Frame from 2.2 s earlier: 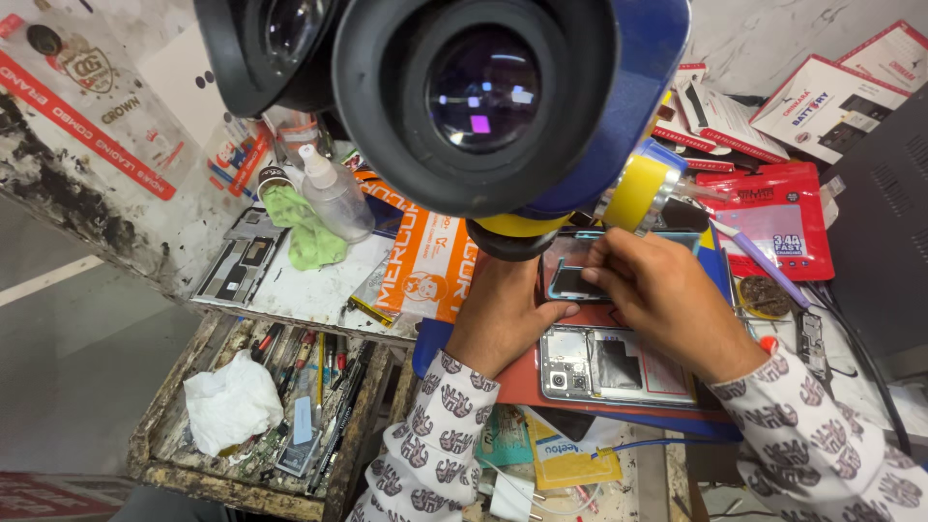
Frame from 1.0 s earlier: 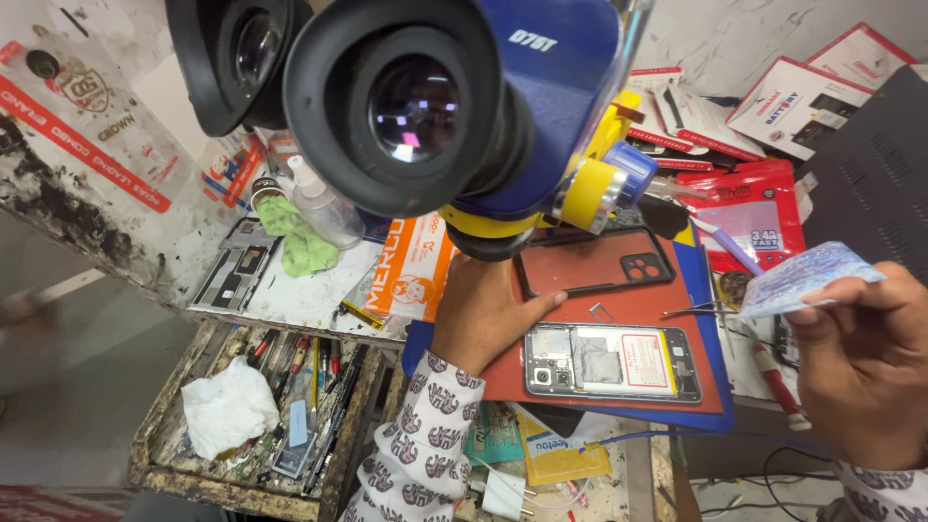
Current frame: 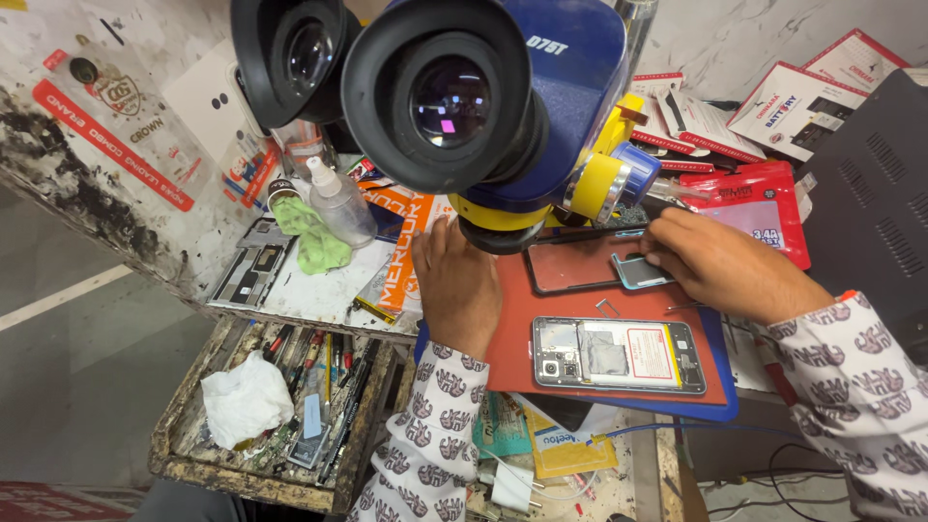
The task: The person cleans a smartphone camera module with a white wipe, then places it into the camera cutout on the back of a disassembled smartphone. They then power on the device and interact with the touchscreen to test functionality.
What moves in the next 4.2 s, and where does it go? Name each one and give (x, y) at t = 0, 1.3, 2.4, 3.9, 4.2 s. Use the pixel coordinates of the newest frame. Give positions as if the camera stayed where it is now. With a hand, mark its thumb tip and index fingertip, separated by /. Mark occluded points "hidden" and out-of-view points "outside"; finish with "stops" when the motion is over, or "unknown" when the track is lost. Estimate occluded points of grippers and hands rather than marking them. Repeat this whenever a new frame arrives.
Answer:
small blue camera module cover: hidden hidden outside (631, 421) (607, 447)
left hand: (491, 254)/(478, 228) (549, 431)/(546, 418) outside (529, 461)/(525, 424) (564, 492)/(558, 464)
right hand: (651, 261)/(655, 249) outside/(702, 480) outside (622, 446)/(628, 375) (610, 475)/(615, 419)

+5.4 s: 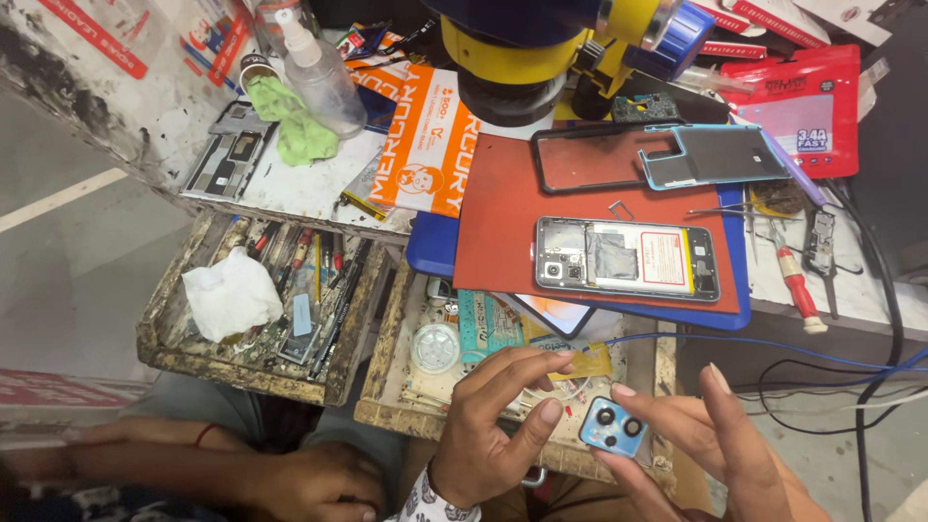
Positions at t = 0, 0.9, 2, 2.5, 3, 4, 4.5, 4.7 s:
small blue camera module cover: (613, 428) (574, 471) (438, 392) (404, 418) (339, 434) (488, 449) (583, 459) (625, 476)
white wipe: (231, 296) (231, 296) (231, 296) (231, 296) (220, 328) (619, 421) (669, 432) (676, 446)
green cloth: (291, 123) (291, 123) (272, 129) (282, 137) stops
left hand: (558, 401)/(563, 356) (553, 486)/(554, 438) (442, 410)/(438, 365) (411, 434)/(403, 386) (357, 443)/(327, 400) (563, 483)/(585, 464) (581, 463)/(603, 430) (616, 482)/(638, 452)
right hand: (614, 460)/(724, 371) (569, 481)/(595, 412) (361, 241)/(335, 220) (290, 276)/(278, 250) (268, 302)/(267, 274) (629, 449)/(626, 434) (655, 425)/(690, 361) (654, 437)/(672, 427)

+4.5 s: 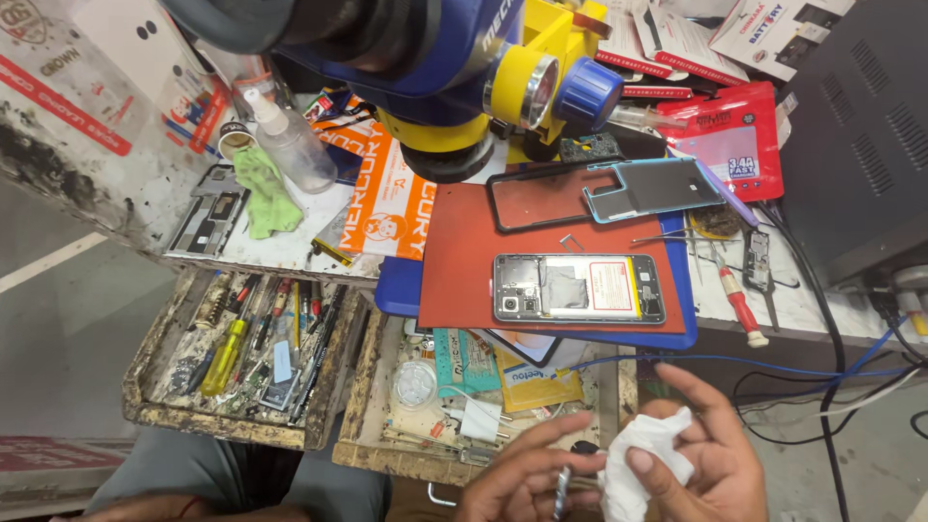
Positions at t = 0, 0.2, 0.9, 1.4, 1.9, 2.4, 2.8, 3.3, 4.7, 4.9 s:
small blue camera module cover: (561, 493) (605, 508) (593, 514) (594, 519) (564, 482) (576, 489) (581, 491) (562, 475) (564, 482) (578, 503)
white wipe: (645, 460) (650, 474) (649, 486) (630, 467) (687, 511) (633, 521) (651, 515) outside outside (633, 500)
left hand: (558, 497)/(580, 462) (596, 515)/(616, 483) (592, 519)/(609, 485) (581, 521)/(603, 496) (553, 507)/(583, 448) outside/(587, 460) outside/(587, 459) (548, 504)/(580, 445) (562, 515)/(571, 450) outside/(570, 454)
right hand: (635, 454)/(664, 387) (633, 466)/(650, 455) (640, 476)/(641, 460) (636, 489)/(626, 460) (661, 493)/(664, 479) (661, 512)/(629, 486) (678, 496)/(645, 481) outside/(635, 516) outside/(587, 493) (610, 494)/(603, 469)

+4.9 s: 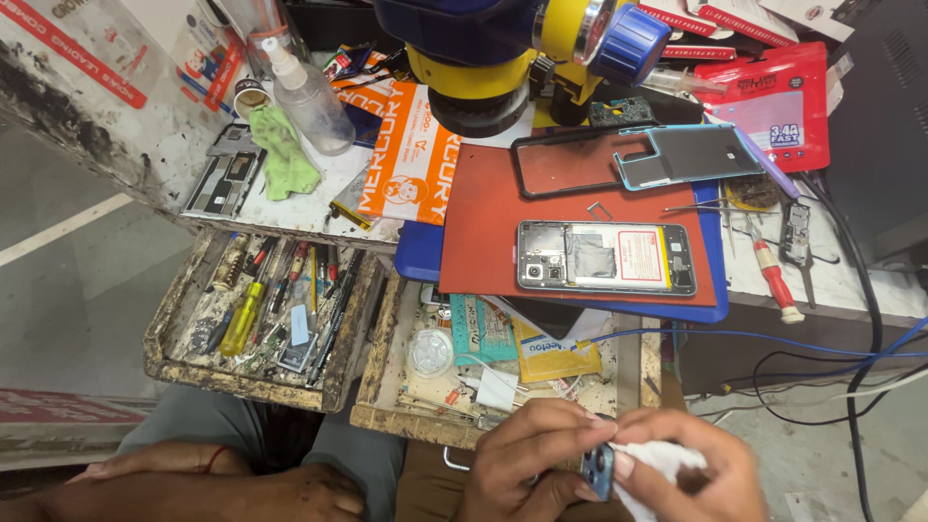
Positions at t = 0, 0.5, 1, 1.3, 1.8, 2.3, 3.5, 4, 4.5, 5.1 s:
small blue camera module cover: (599, 470) (621, 470) (563, 410) (553, 389) (474, 233) (479, 240) stops
white wipe: (655, 470) (680, 473) (693, 465) (668, 446) (644, 426) (629, 414) (658, 352) (623, 267) (593, 269) (584, 266)
left hand: (603, 496)/(594, 421) (612, 502)/(545, 367) (566, 433)/(487, 374) (551, 411)/(439, 379) (483, 256)/(442, 179) (576, 398)/(562, 352) (561, 377)/(554, 332) (567, 354)/(562, 290) (570, 350)/(555, 286) (567, 351)/(553, 289)
right hand: (629, 464)/(622, 440) (634, 470)/(645, 448) (651, 448)/(673, 434) (625, 427)/(638, 415) (633, 421)/(652, 388) (622, 421)/(621, 388) (636, 343)/(648, 319) (606, 277)/(588, 265) (583, 280)/(565, 259) (573, 281)/(571, 248)

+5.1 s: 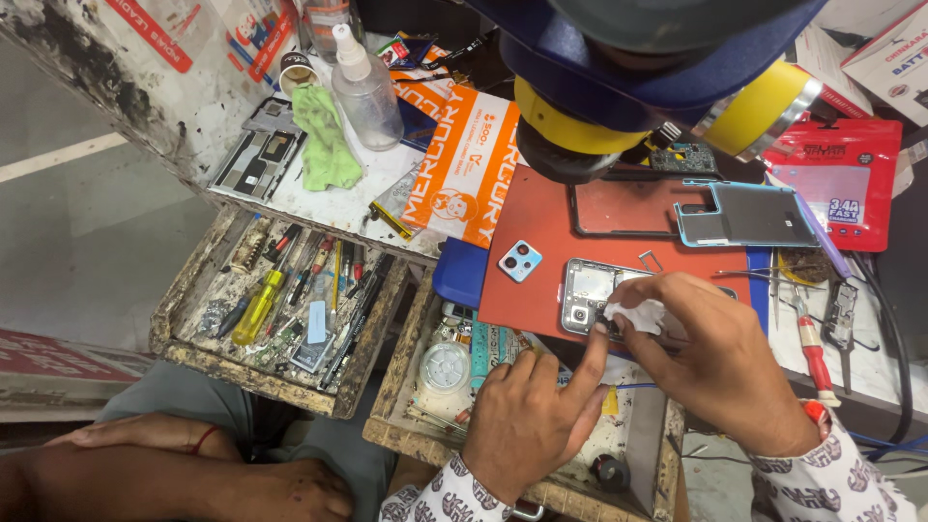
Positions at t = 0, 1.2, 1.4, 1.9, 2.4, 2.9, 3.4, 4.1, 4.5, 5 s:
white wipe: (639, 316) (624, 325) (631, 321) (649, 303) (662, 386) (644, 431) (658, 441) (656, 429) (629, 433) (655, 444)
left hand: (602, 396)/(599, 331) (600, 394)/(598, 327) (598, 398)/(598, 330) (601, 398)/(598, 331) (609, 430)/(581, 378) (613, 433)/(616, 419) (640, 462)/(617, 438) (588, 424)/(568, 399) (608, 446)/(598, 413) (583, 464)/(572, 409)
right hand: (624, 329)/(629, 294) (626, 353)/(614, 290) (623, 337)/(634, 277) (626, 311)/(655, 269) (688, 383)/(678, 360) (669, 430)/(671, 405) (686, 436)/(702, 394) (704, 446)/(772, 423) (646, 475)/(646, 421) (646, 446)/(643, 413)

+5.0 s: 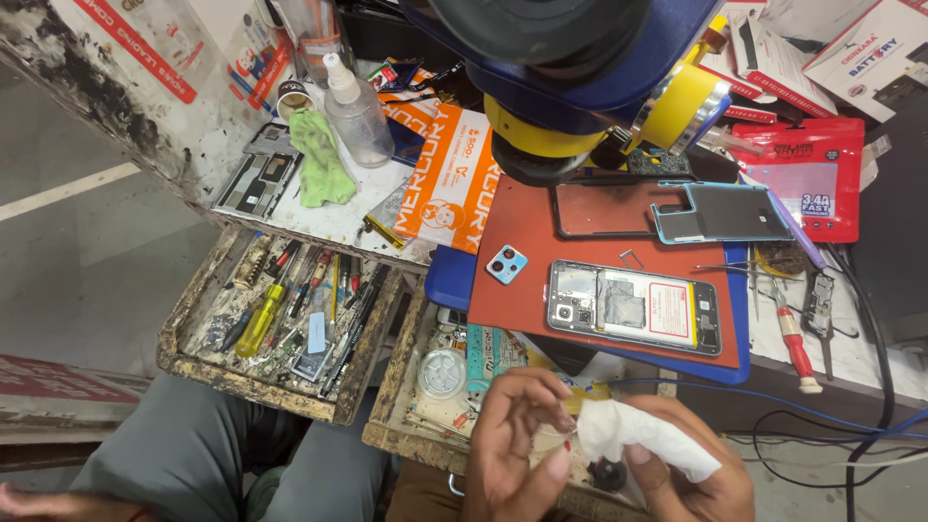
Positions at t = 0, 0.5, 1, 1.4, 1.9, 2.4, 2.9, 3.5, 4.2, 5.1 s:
white wipe: (638, 436) (600, 445) (635, 438) (608, 431) (619, 436) (618, 360) (596, 311) (583, 316) (589, 308) (628, 287)
left hand: (564, 452)/(553, 402) (581, 441)/(573, 409) (609, 451)/(592, 413) (585, 428)/(575, 413) (596, 438)/(589, 419) (567, 388)/(558, 347) (571, 377)/(561, 334) (567, 375)/(560, 333) (567, 376)/(561, 330) (570, 381)/(566, 325)
right hand: (629, 439)/(626, 408) (615, 462)/(610, 455) (623, 438)/(649, 424) (579, 452)/(601, 433) (609, 445)/(612, 432) (617, 353)/(620, 335) (583, 320)/(607, 297) (588, 331)/(589, 310) (595, 321)/(595, 298) (620, 297)/(617, 266)

